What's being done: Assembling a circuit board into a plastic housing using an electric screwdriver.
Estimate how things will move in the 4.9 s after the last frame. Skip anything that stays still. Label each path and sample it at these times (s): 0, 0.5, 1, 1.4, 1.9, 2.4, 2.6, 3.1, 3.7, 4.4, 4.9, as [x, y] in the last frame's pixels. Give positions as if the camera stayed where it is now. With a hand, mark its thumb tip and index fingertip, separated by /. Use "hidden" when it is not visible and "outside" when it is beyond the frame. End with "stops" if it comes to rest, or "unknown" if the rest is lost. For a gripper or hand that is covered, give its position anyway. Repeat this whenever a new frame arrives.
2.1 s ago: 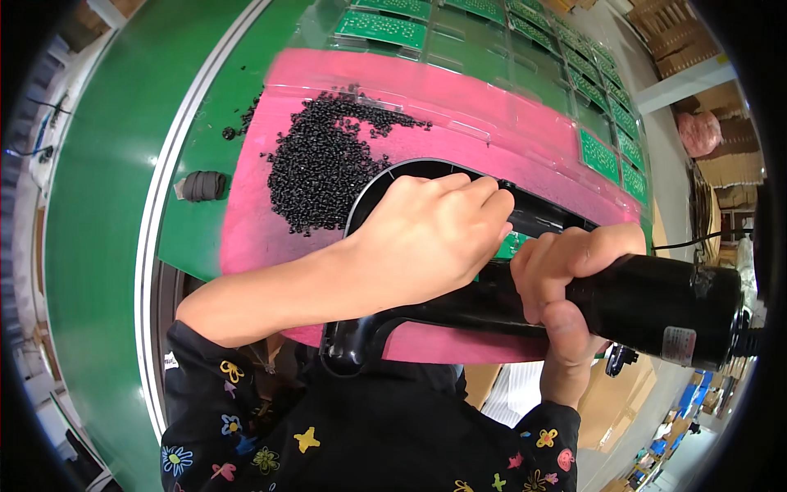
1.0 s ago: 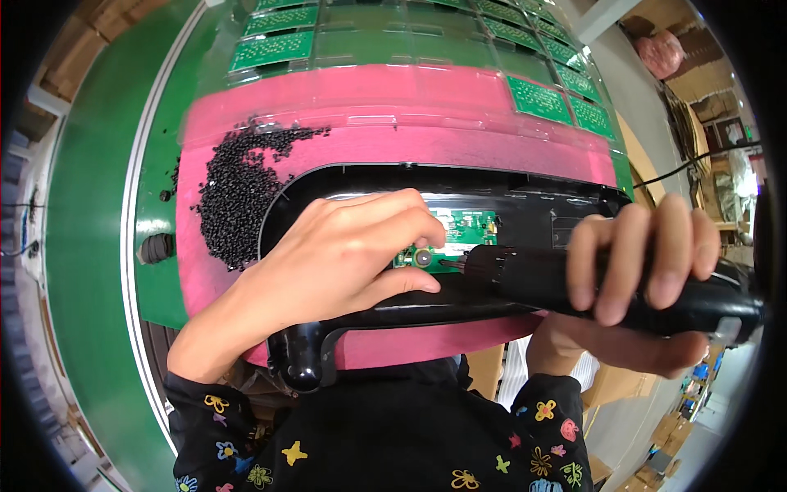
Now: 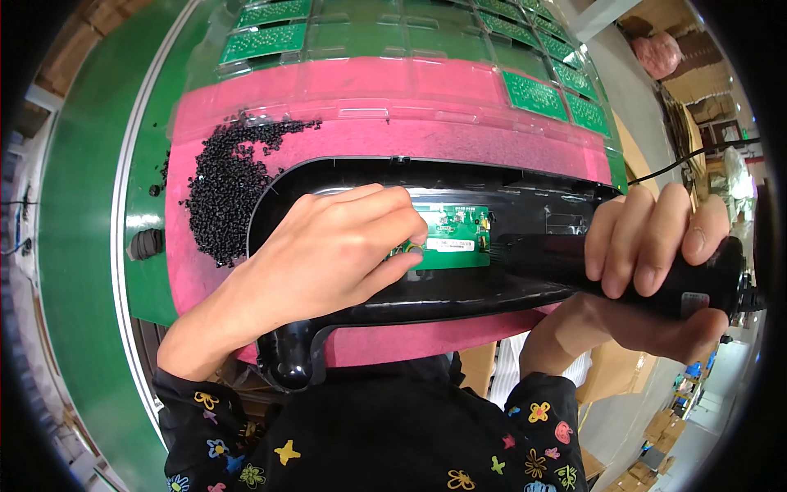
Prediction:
black electric screwdriver: [615, 264] [606, 238] [562, 144] stops
black plastic housing with circuit board: [443, 252] [435, 247] [441, 265] [465, 234] hidden hidden hidden hidden [72, 383] stops
black plastic housing: hidden hidden hidden hidden hidden hidden hidden [529, 327] [661, 292] [459, 264] [448, 262]
white foam sheet: [514, 367] [514, 367] [514, 367] [514, 367] [514, 367] [616, 347] [542, 361] stops
left hand: [406, 255]/[408, 240] [350, 188]/[352, 161] [356, 211]/[341, 195] [179, 292]/[180, 257] [80, 228]/[81, 218] [36, 285]/[39, 272] [51, 297]/[59, 290] [41, 258]/[49, 245] [300, 321]/[342, 306] [382, 210]/[368, 193] [362, 200]/[350, 183]
right hand: [714, 350]/[697, 241] [727, 233]/[703, 201] [637, 139]/[675, 136] [655, 320]/[678, 346] [516, 391]/[524, 404] [555, 317]/[569, 313] [518, 265]/[525, 258] [570, 319]/[566, 311] [584, 377]/[589, 378] [611, 234]/[612, 225] [558, 106]/[534, 65]

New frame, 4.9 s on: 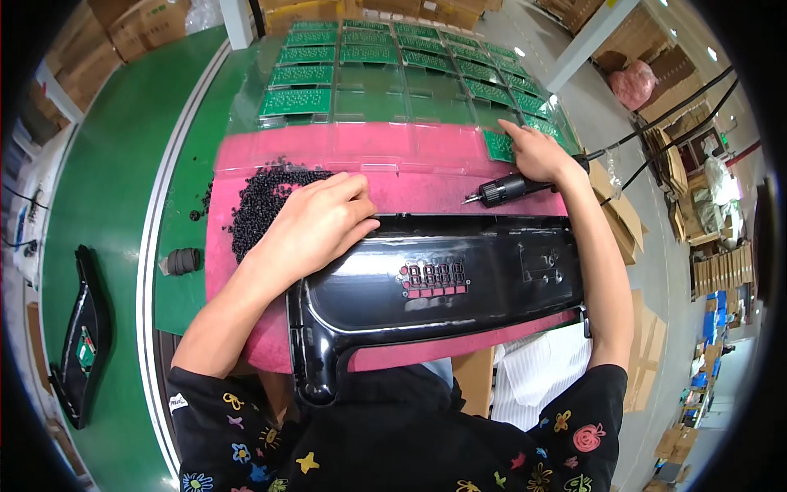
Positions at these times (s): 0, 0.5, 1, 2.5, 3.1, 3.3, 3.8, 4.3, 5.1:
black electric screwdriver: [523, 183] [523, 183] [523, 183] [523, 183] [523, 183] [523, 183] [524, 157] [546, 162] [538, 253]
green circuit board: [507, 148] [501, 131] [439, 221] [427, 267] [430, 265] [423, 267] stops
left hand: [373, 226]/[365, 213] [382, 222]/[388, 180] [391, 259]/[399, 190] [383, 299]/[400, 243] [390, 302]/[399, 239] [384, 234]/[379, 199] [311, 211]/[314, 198] [311, 188]/[312, 180] [398, 258]/[412, 231]
right hand: [525, 151]/[504, 120] [529, 140]/[518, 122] [479, 240]/[496, 159] [470, 294]/[471, 246] [474, 294]/[475, 240] [514, 251]/[528, 193] [550, 143]/[580, 124] [538, 142]/[535, 122] [608, 289]/[623, 206]

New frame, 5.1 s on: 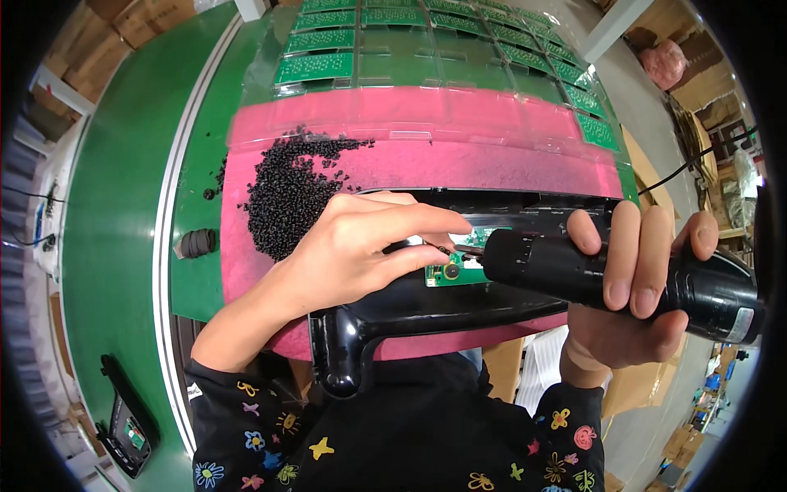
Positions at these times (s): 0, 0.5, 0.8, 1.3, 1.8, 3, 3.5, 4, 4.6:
black electric screwdriver: [609, 276] [605, 279] [629, 233] [616, 224] [615, 216] [578, 273] [569, 227] [559, 223] [576, 266]
left hand: [441, 253]/[459, 223] [435, 259]/[455, 239] [400, 254]/[442, 243] [394, 258]/[436, 249] [393, 252]/[435, 248] [430, 256]/[439, 241] [423, 208]/[422, 194] [425, 235]/[422, 225] [436, 252]/[439, 245]
right hand: [678, 343]/[706, 242] [641, 347]/[670, 244] [659, 231]/[634, 188] [613, 219]/[602, 184] [587, 208]/[583, 177] [674, 309]/[645, 235] [545, 225]/[535, 176] [566, 224]/[543, 179] [672, 312]/[662, 245]

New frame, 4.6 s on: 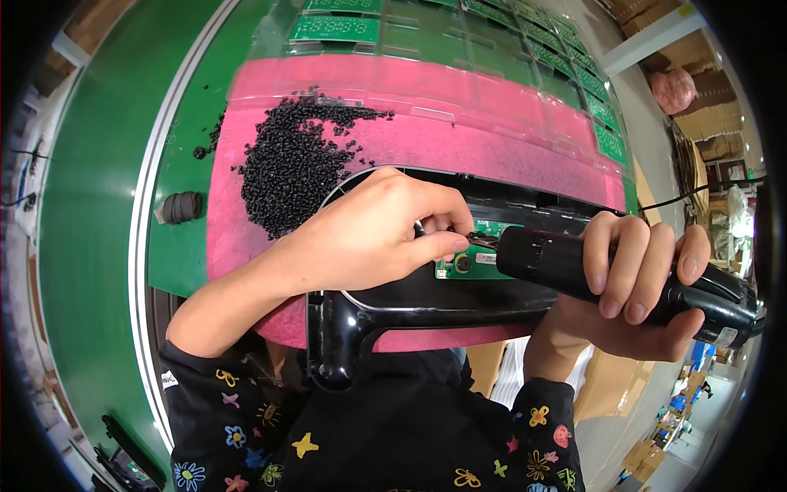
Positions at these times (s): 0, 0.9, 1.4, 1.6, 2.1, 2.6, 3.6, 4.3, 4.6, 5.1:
black electric screwdriver: [615, 277] [605, 242] [600, 216] [604, 193] [619, 289] [612, 303] [590, 270] [614, 309] [644, 322] [661, 294]
left hand: [453, 241]/[455, 234] [445, 212]/[447, 203] [442, 227]/[437, 214] [442, 228]/[433, 218] [446, 244]/[443, 227] [455, 247]/[462, 232] [449, 246]/[438, 226] [442, 271]/[433, 256] [454, 276]/[450, 258] [231, 468]/[255, 457]
right hand: [693, 331]/[692, 269] [603, 239]/[588, 187] [529, 216]/[541, 161] [535, 221]/[533, 164] [652, 311]/[637, 240] [647, 339]/[637, 262] [491, 340]/[504, 278] [580, 370]/[585, 295] [652, 395]/[655, 311] [668, 305]/[655, 260]

